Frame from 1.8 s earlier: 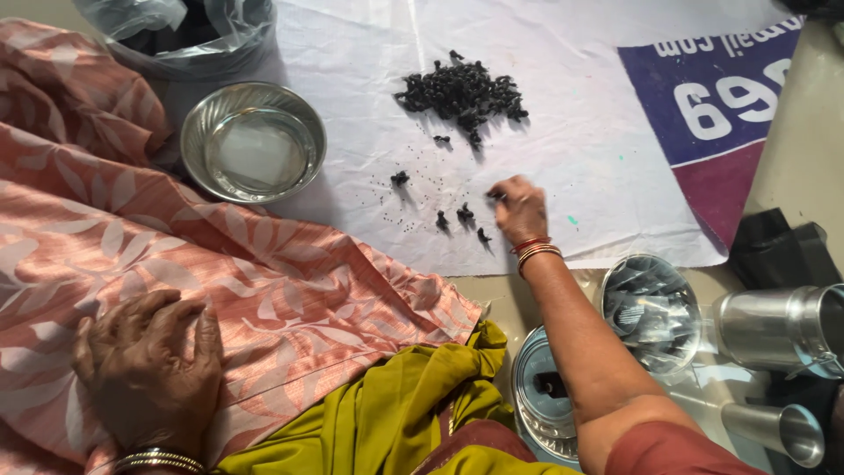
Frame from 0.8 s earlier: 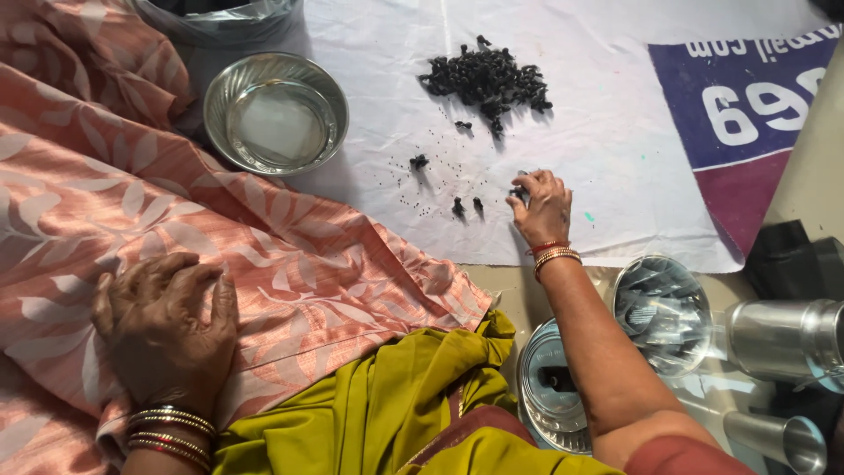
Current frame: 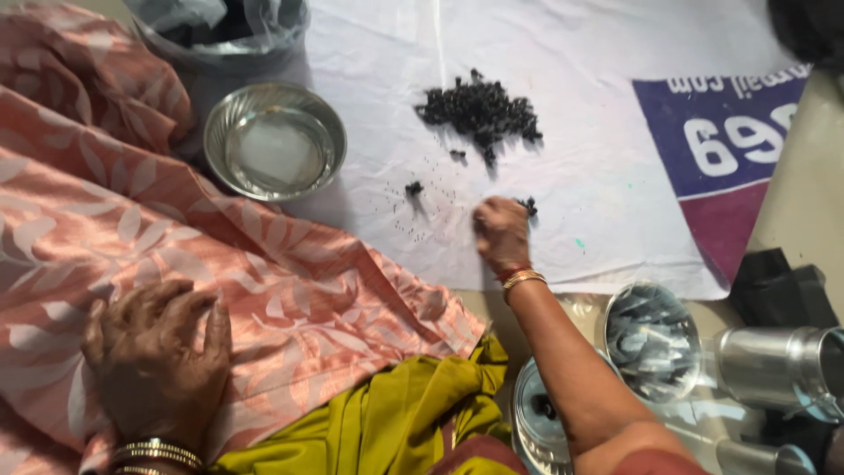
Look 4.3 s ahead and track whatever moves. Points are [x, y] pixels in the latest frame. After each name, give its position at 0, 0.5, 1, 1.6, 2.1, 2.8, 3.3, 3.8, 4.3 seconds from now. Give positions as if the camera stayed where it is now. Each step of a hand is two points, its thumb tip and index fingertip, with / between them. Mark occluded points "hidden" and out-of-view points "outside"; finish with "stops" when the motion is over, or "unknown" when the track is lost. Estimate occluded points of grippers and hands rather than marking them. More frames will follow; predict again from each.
small clear plastic pouch: hidden hidden hidden hidden hidden [330, 129] [331, 225] [335, 465] [297, 451]
small handful of black cloves: [526, 207] [495, 209] hidden hidden [462, 244] stops
left hand: [219, 307]/[205, 306] [220, 317]/[203, 305] [222, 326]/[206, 310] [230, 326]/[215, 312] [236, 317]/[220, 299] [240, 307]/[227, 291] [213, 368]/[228, 363] [222, 462]/[240, 450] outside/[269, 448]
right hand: [480, 223]/[477, 218] [488, 214]/[494, 200] [433, 241]/[430, 235] [421, 208]/[418, 200] [302, 188]/[300, 168] [338, 140]/[331, 130] outside [401, 461]/[378, 445] [338, 441]/[345, 439]

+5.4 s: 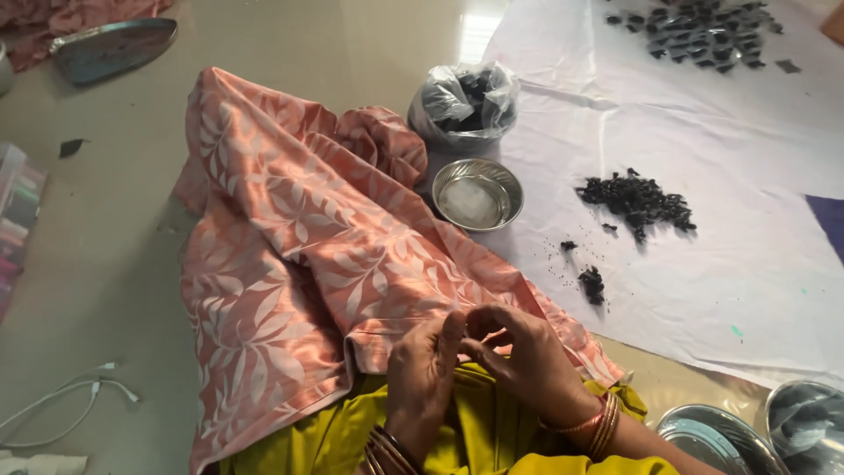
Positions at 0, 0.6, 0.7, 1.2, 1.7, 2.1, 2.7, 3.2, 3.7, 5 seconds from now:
small clear plastic pouch: [467, 346] [471, 343] [470, 342] [454, 311] [455, 308] [467, 306] [470, 310] [472, 305] [461, 313] [434, 310]
left hand: [458, 316]/[457, 344] [469, 345]/[458, 333] [471, 352]/[467, 347] [437, 299]/[430, 296] [422, 297]/[417, 298] [460, 307]/[436, 289] [482, 334]/[467, 294] [459, 311]/[450, 297] [453, 337]/[444, 307] [429, 331]/[423, 284]
right hand: [465, 349]/[469, 317] [477, 348]/[482, 351] [475, 351]/[482, 353] [465, 321]/[458, 324] [480, 307]/[470, 312] [486, 301]/[486, 310] [472, 307]/[492, 324] [475, 318]/[475, 321] [466, 326]/[473, 327] [471, 324]/[452, 327]

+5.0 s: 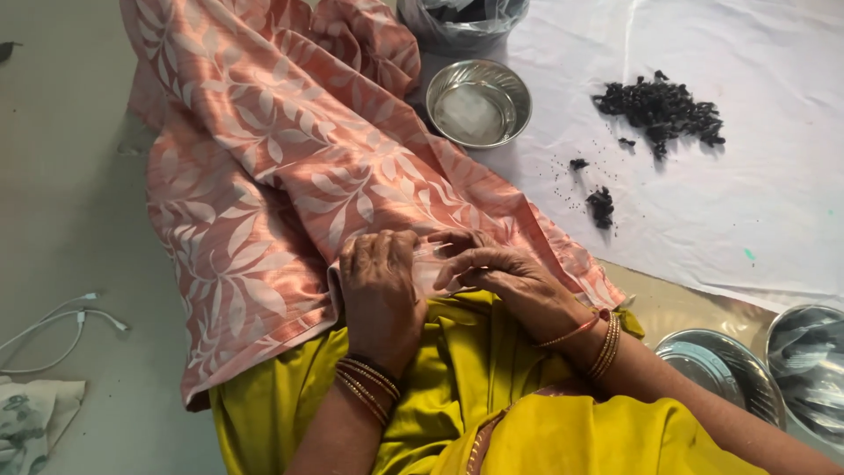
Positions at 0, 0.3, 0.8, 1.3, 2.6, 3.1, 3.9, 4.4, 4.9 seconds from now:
small clear plastic pouch: [427, 264] [429, 275] [412, 262] [497, 212] [482, 209] [476, 208] [474, 207] [474, 205] [476, 200]
small handful of black cloves: [600, 206] [600, 206] [600, 206] [578, 190] [617, 209] [627, 220] [623, 223] [624, 216] [610, 207]
left hand: [421, 287]/[414, 235] [414, 299]/[416, 243] [426, 257]/[411, 231] [513, 223]/[502, 201] [504, 225]/[490, 211] [499, 224]/[488, 212] [497, 222]/[486, 211] stops
right hand: [469, 281]/[447, 284] [453, 277]/[431, 266] [582, 212]/[603, 198] [572, 199]/[578, 199] [628, 227]/[628, 216] [624, 242]/[626, 225] [643, 247]/[642, 238] [656, 231]/[642, 214] [606, 241]/[605, 225]

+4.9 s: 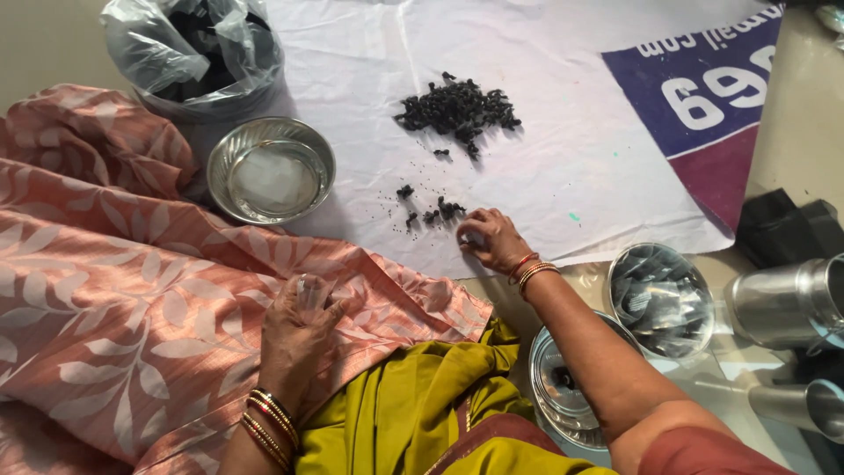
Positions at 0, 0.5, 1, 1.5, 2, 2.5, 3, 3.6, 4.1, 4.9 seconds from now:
small clear plastic pouch: [311, 294] [311, 297] [309, 300] [299, 298] [305, 294] [307, 294] [301, 293] [301, 292] [298, 290] [294, 294]
small handful of black cloves: [459, 223] [452, 212] [459, 221] [456, 220] [454, 211] [455, 204] [466, 222] [466, 230] [462, 230] [450, 233]
right hand: [469, 249]/[462, 234] [461, 214]/[461, 202] [471, 213]/[469, 206] [464, 213]/[464, 205] [452, 212]/[453, 202] [451, 201]/[442, 197] [458, 215]/[453, 211] [459, 215]/[446, 209] [464, 224]/[458, 220] [442, 217]/[452, 216]

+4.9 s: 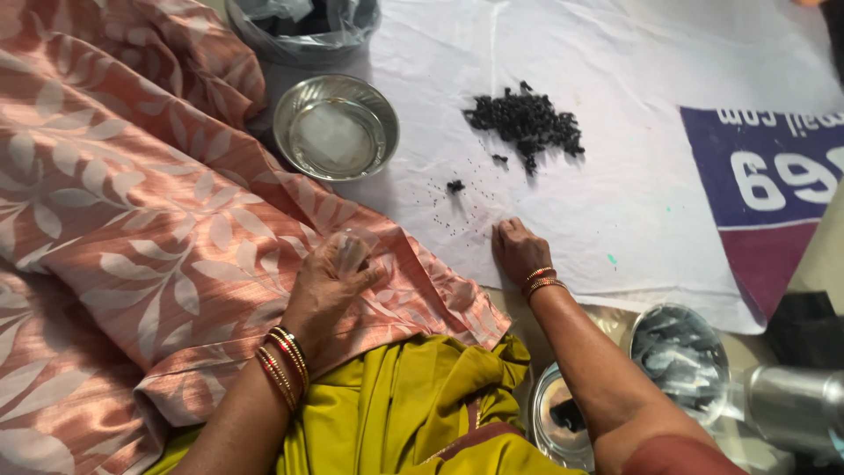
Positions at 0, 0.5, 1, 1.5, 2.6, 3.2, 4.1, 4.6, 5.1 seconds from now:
small clear plastic pouch: [350, 253] [389, 254] [396, 260] [407, 264] [405, 268] [410, 272] [414, 275] [408, 277] [415, 283]
small handful of black cloves: [500, 246] [493, 245] [446, 245] [448, 239] [467, 239] [461, 257] [451, 283] hidden hidden
left hand: [382, 268]/[368, 260] [399, 285]/[385, 244] [388, 283]/[397, 238] [402, 295]/[408, 239] [411, 294]/[406, 243] [398, 287]/[403, 237] [423, 290]/[412, 264] [406, 276]/[404, 262] [415, 299]/[408, 286]
right hand: [493, 229]/[502, 232] [490, 225]/[488, 235] [463, 194]/[446, 215] [467, 194]/[451, 214] [463, 200]/[456, 223] [429, 276]/[418, 276] [421, 290]/[439, 298] [424, 276]/[420, 292] [413, 294]/[409, 293]

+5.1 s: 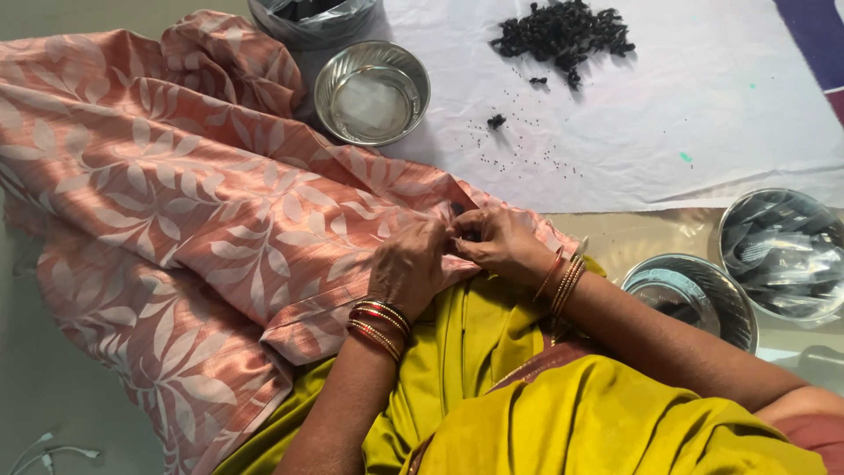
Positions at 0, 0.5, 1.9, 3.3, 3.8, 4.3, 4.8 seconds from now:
small handful of black cloves: hidden hidden hidden hidden hidden [509, 188] [471, 189]
left hand: [452, 246]/[442, 235] [445, 257]/[462, 229] [452, 262]/[453, 245] [454, 246]/[435, 196] stops
right hand: [450, 242]/[449, 242] [469, 223]/[463, 235] [462, 240]/[468, 230] [452, 217]/[452, 215] [441, 218]/[452, 234] [500, 147]/[497, 165] [473, 134]/[460, 155]

